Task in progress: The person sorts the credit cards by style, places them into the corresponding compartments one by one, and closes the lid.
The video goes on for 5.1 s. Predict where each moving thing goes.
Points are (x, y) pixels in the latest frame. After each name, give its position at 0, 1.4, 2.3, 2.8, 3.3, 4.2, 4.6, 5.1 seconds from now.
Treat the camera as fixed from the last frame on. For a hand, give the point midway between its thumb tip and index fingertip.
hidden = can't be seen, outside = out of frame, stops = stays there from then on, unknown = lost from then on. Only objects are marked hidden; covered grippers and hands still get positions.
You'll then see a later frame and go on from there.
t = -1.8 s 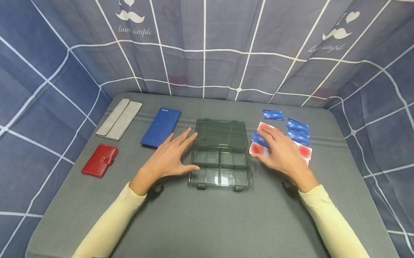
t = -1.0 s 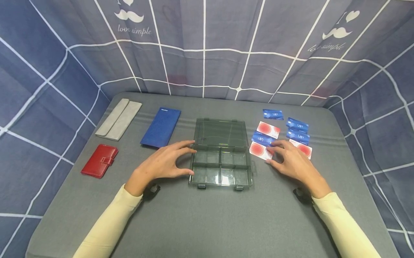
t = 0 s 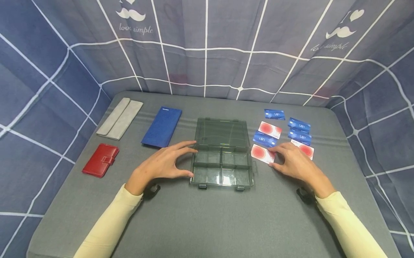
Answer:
red and white card: (263, 154) (261, 148) (238, 156) (236, 156) stops
right hand: (270, 158) (269, 151) (247, 158) (242, 157) (239, 158) (259, 141) (272, 134) (277, 133)

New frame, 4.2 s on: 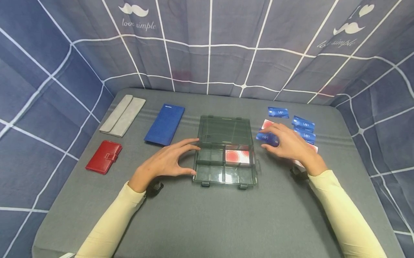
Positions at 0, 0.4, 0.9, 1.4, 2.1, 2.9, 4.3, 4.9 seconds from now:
red and white card: (268, 125) (268, 125) (273, 128) (273, 127) (273, 127) (276, 129) (256, 141) (247, 150)
right hand: (262, 140) (276, 133) (281, 132) (282, 131) (279, 129) (281, 131) (262, 143) (252, 152)

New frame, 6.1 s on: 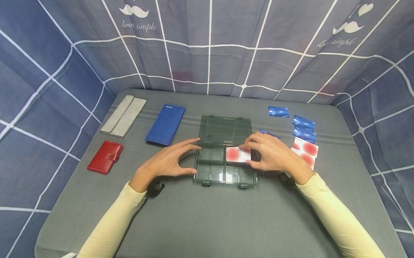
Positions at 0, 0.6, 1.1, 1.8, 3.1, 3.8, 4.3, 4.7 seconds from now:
red and white card: (305, 147) (305, 147) (305, 147) (305, 147) (304, 147) (304, 147) (304, 144) (295, 142)
right hand: (244, 156) (246, 157) (268, 152) (302, 150) (315, 153) (314, 153) (315, 150) (306, 148)

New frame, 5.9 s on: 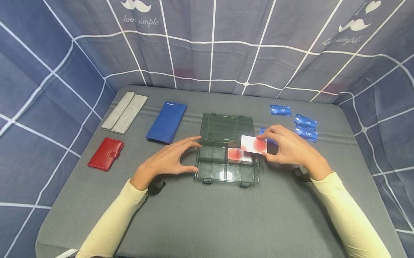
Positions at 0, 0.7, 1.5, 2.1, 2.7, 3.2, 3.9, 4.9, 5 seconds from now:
red and white card: (254, 145) (233, 149) (218, 150) (212, 149) stops
right hand: (262, 147) (240, 151) (224, 151) (218, 151) (217, 151) (220, 150) (247, 149) (279, 153) (282, 154)

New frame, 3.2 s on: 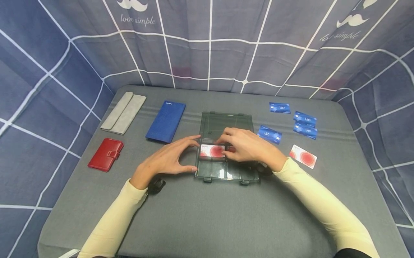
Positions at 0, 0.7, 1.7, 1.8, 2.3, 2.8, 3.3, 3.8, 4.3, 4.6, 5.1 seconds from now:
red and white card: (303, 156) (303, 156) (303, 156) (303, 156) (303, 156) (298, 153) (297, 154) (296, 154) (295, 155) (291, 152) (276, 146)
right hand: (220, 149) (246, 147) (279, 150) (281, 151) (295, 155) (303, 159) (307, 160) (307, 161) (305, 159) (301, 157) (289, 150)

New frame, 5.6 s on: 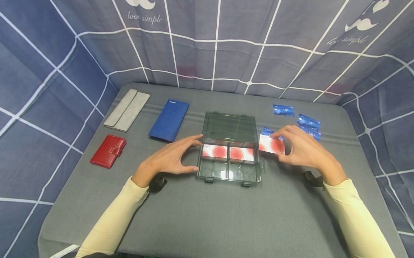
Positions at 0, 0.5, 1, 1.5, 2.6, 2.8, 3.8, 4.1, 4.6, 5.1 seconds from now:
red and white card: (272, 145) (250, 147) (234, 149) (224, 148) (216, 148) (216, 148) stops
right hand: (276, 147) (253, 148) (236, 150) (227, 148) (218, 148) (218, 150) (242, 139) (255, 139) (270, 138) (278, 138)

